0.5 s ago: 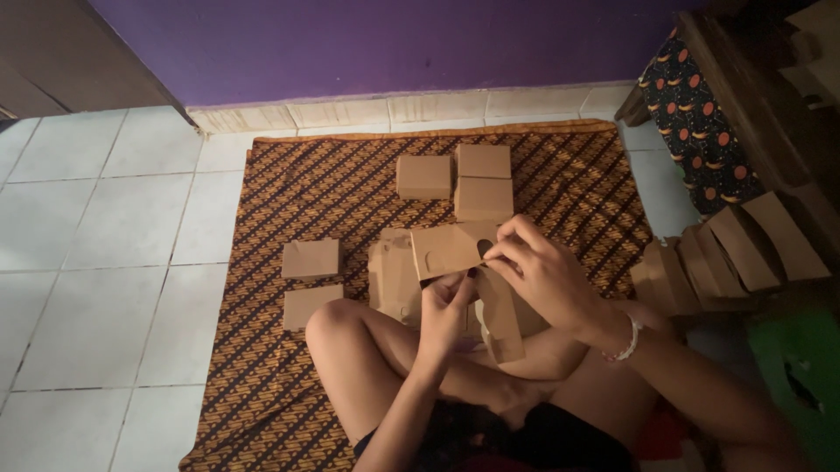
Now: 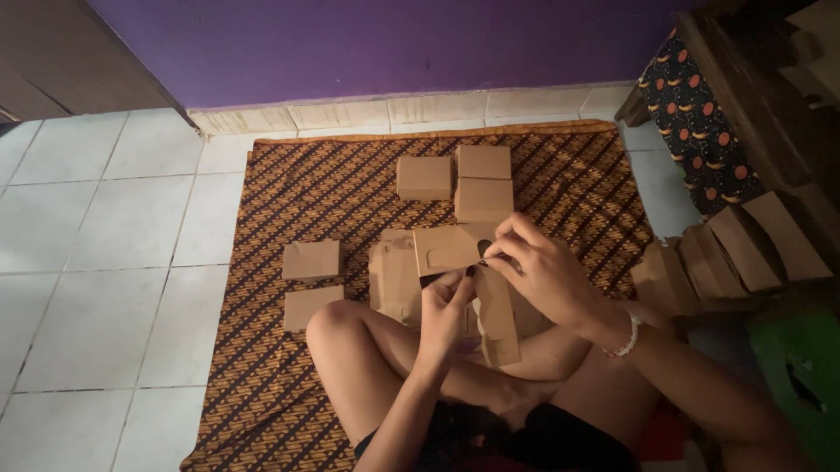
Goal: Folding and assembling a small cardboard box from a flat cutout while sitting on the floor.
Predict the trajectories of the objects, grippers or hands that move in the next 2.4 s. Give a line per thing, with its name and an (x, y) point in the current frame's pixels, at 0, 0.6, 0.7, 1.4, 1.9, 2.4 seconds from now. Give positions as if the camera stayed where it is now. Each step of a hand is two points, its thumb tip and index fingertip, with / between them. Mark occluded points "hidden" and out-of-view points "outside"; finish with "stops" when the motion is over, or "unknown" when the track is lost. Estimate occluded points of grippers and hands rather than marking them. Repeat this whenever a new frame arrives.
left hand: (474, 274)/(485, 270) (473, 272)/(485, 269) (474, 271)/(486, 271) (475, 277)/(486, 281) (470, 272)/(481, 285) (469, 271)/(478, 287)

